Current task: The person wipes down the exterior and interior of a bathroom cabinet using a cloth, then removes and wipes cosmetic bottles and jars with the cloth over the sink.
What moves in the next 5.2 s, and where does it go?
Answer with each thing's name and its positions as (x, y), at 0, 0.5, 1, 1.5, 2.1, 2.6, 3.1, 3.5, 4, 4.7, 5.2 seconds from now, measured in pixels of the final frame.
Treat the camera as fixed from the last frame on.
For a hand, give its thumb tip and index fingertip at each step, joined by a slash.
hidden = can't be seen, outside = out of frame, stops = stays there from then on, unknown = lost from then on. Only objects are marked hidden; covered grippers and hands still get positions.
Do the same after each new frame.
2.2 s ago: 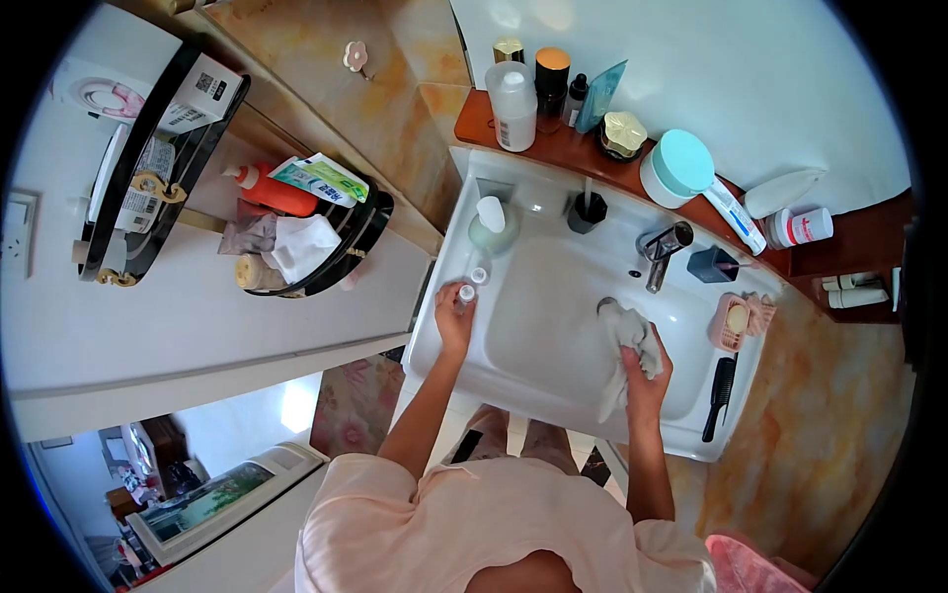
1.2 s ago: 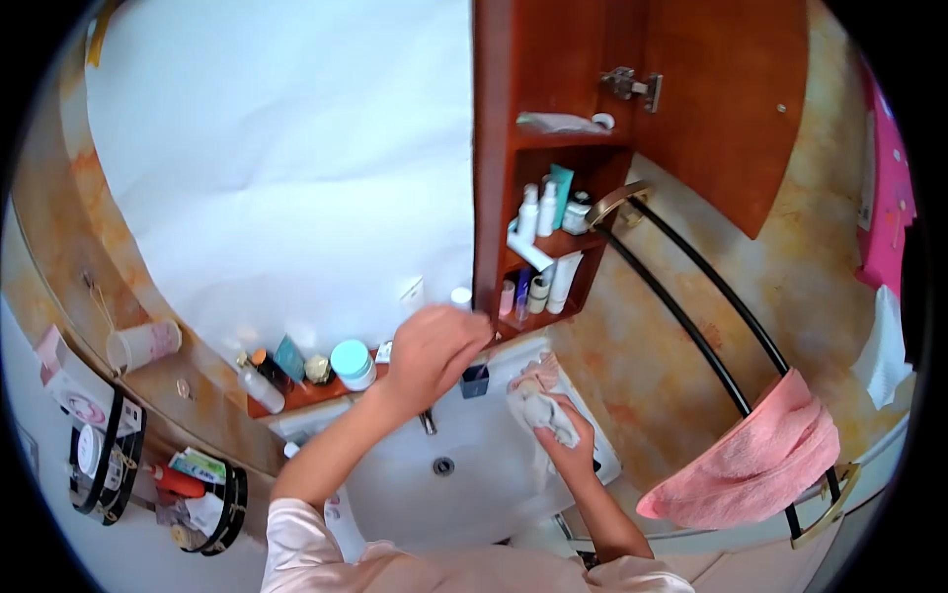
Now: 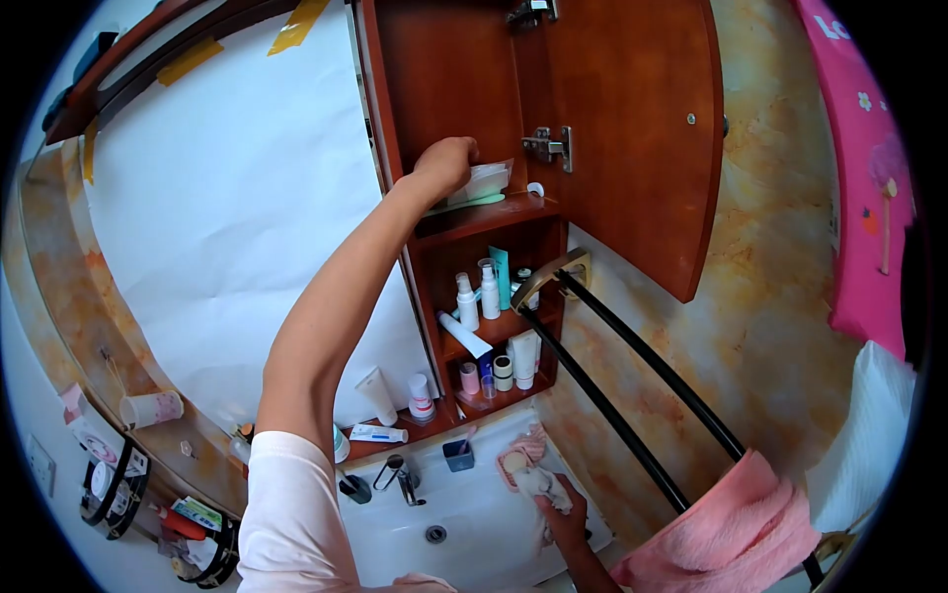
white cleaning cloth: (542, 489) (543, 487) (541, 487) (539, 490) (545, 498) (441, 525) (360, 545) (378, 545) (403, 533) (462, 526) (447, 549)
clear plastic packet with green spatula: (477, 185) (477, 196) (489, 189) (490, 187) (455, 219) (326, 493) (325, 584) (329, 589) (315, 585) (315, 585) hidden
left hand: (458, 166)/(470, 159) (469, 189)/(477, 173) (459, 186)/(460, 186) (459, 189)/(461, 187) (467, 260)/(464, 243) (337, 511)/(348, 503) outside/(323, 582) outside/(321, 588) outside (389, 534)/(387, 532) (380, 509)/(382, 504)
right hand: (537, 498)/(543, 478) (537, 494)/(542, 476) (537, 493)/(541, 476) (536, 498)/(540, 480) (527, 502)/(535, 483) (433, 527)/(437, 508) (358, 551)/(357, 533) (374, 551)/(375, 530) (398, 537)/(403, 517) (454, 528)/(468, 509) (443, 548)/(450, 536)

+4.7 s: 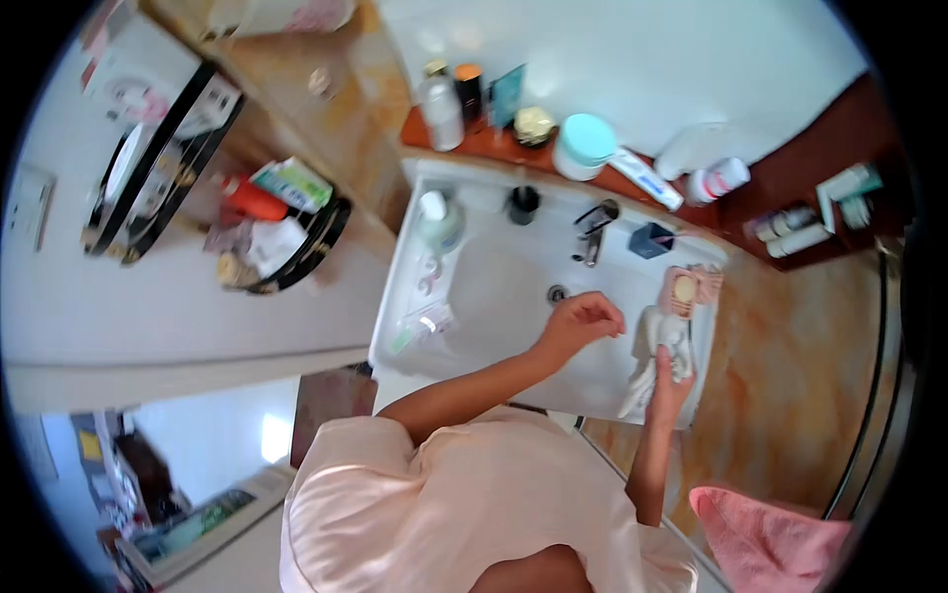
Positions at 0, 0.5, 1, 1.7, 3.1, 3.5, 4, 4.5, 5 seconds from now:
white cleaning cloth: (661, 350) (669, 390) (697, 394) (732, 397) hidden hidden hidden hidden hidden
small white curved plastic piece: hidden hidden hidden hidden (868, 249) (740, 271) (730, 291) hidden hidden
left hand: (612, 327)/(614, 323) (666, 311)/(676, 309) (865, 279)/(874, 286) unknown
right hand: (658, 349)/(675, 334) (668, 387)/(679, 375) (693, 387)/(705, 377) (725, 399)/(735, 385) unknown

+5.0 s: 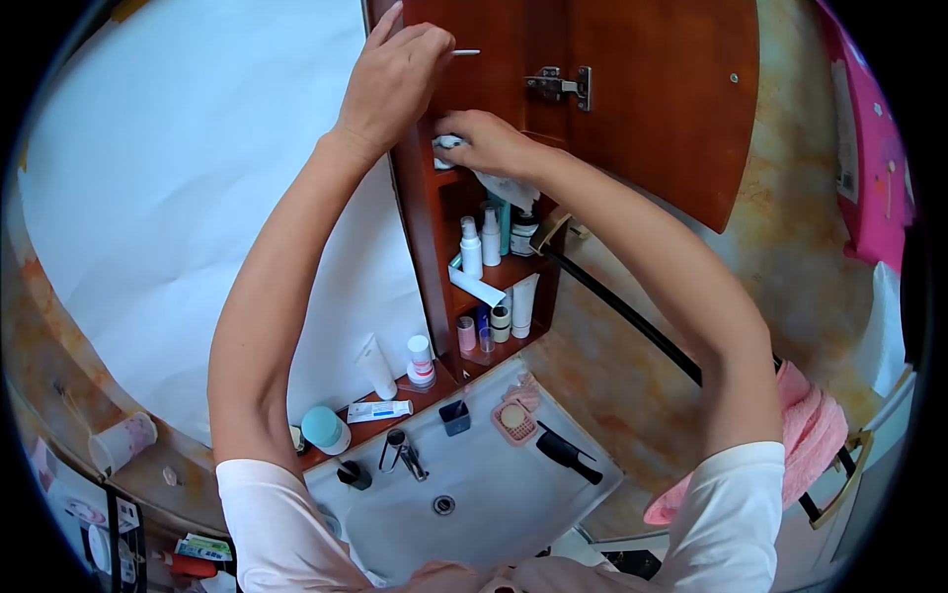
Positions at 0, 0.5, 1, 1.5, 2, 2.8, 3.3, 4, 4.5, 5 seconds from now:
white cleaning cloth: (456, 153) (509, 131) (492, 105) (493, 52) (464, 100) outside (495, 131) (456, 169) (534, 149) (561, 72)
small white curved plastic piece: (464, 53) (464, 50) (459, 45) (466, 45) (471, 44) (473, 45) (459, 48) (438, 48) hidden hidden
right hand: (439, 155)/(431, 140) (513, 134)/(514, 124) (493, 105)/(493, 88) (492, 52)/(499, 37) (476, 96)/(463, 81) outside (509, 131)/(492, 117) (464, 181)/(445, 149) (547, 161)/(534, 134) (526, 111)/(527, 108)

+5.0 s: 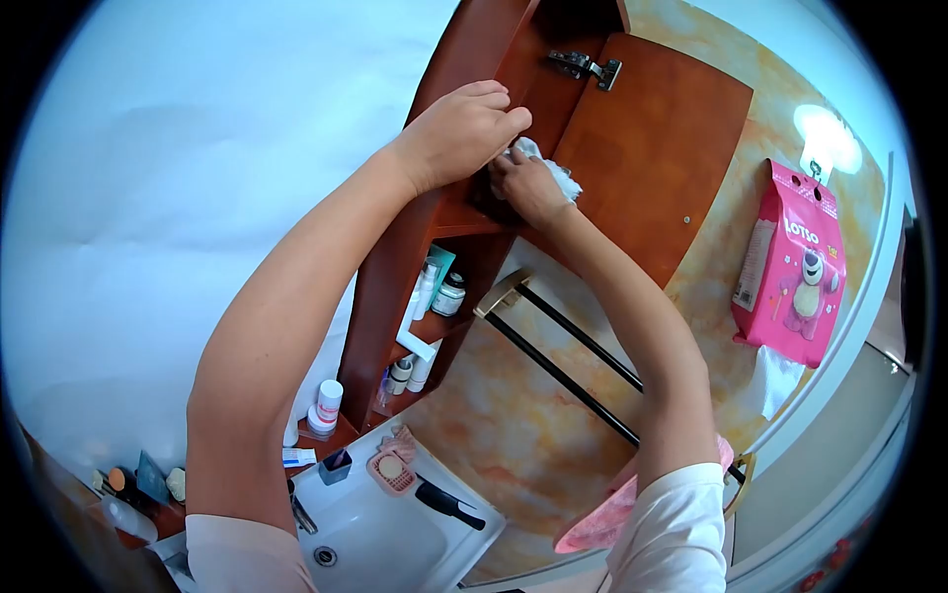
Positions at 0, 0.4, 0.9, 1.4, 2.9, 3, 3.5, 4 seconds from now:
white cleaning cloth: (545, 166) (549, 187) (489, 209) (523, 202) (496, 245) (478, 265) (539, 211) (580, 270)
right hand: (501, 187)/(500, 184) (552, 208)/(539, 196) (482, 203)/(481, 181) (497, 160)/(497, 153) (506, 242)/(515, 224) (487, 255)/(494, 242) (547, 242)/(547, 208) (592, 294)/(585, 278)

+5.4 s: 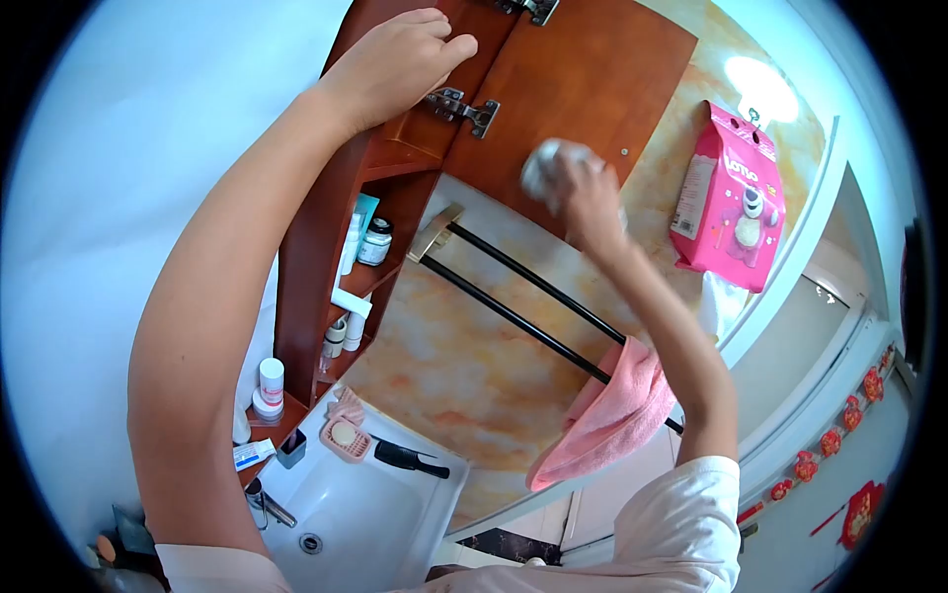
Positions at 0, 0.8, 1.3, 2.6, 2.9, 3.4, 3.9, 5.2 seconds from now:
white cleaning cloth: (551, 172) (587, 127) (615, 196) (586, 92) (575, 43) (516, 47) (504, 25) outside
left hand: (446, 60)/(447, 55) (452, 59)/(454, 51) (457, 59)/(447, 59) (448, 64)/(448, 56) (450, 60)/(447, 57) (448, 64)/(452, 55) (448, 67)/(452, 58) (450, 120)/(470, 118)
right hand: (562, 189)/(553, 168) (601, 146)/(589, 117) (627, 222)/(616, 194) (602, 108)/(579, 81) (555, 47)/(559, 19) (499, 56)/(487, 40) (486, 38)/(475, 26) outside

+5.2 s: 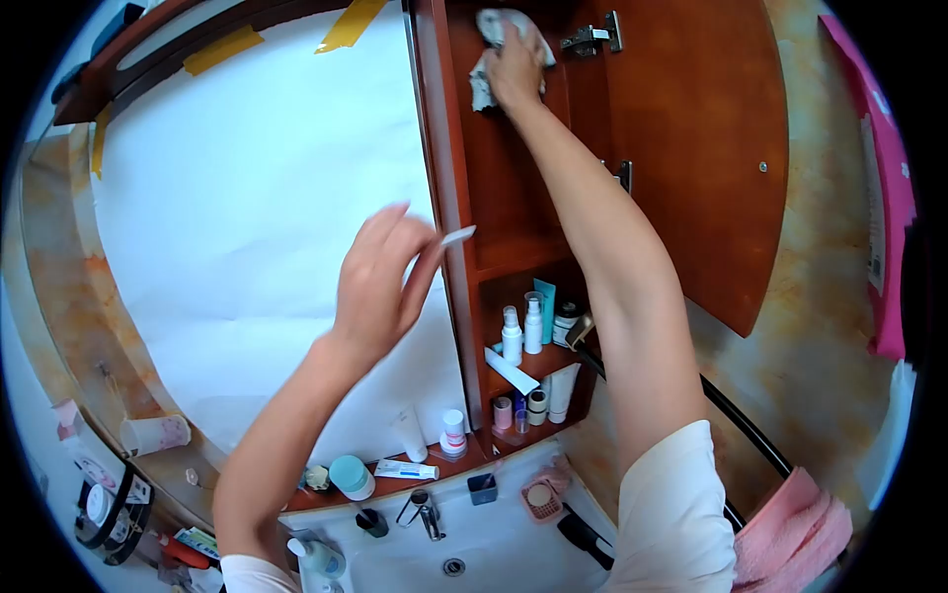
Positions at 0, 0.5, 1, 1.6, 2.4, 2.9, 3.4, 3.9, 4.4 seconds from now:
white cleaning cloth: (507, 47) (479, 155) (553, 240) (555, 236) (575, 331) (567, 425) (559, 484) (564, 444) (603, 287)
small white curved plastic piece: (458, 236) (431, 422) (437, 474) (417, 493) (426, 390) (498, 339) (552, 281) (596, 232) (596, 232)
left hand: (430, 243)/(429, 240) (421, 430)/(420, 425) (426, 482)/(423, 473) (405, 500)/(404, 494) (412, 397)/(419, 389) (485, 344)/(487, 342) (570, 204)/(569, 206) (576, 279)/(574, 249) (604, 297)/(615, 251)
right hand: (487, 52)/(500, 21) (482, 150)/(462, 120) (555, 238)/(548, 210) (559, 234)/(563, 215) (595, 320)/(579, 310) (580, 415)/(578, 388) (566, 476)/(564, 456) (575, 439)/(577, 413) (577, 333)/(617, 284)

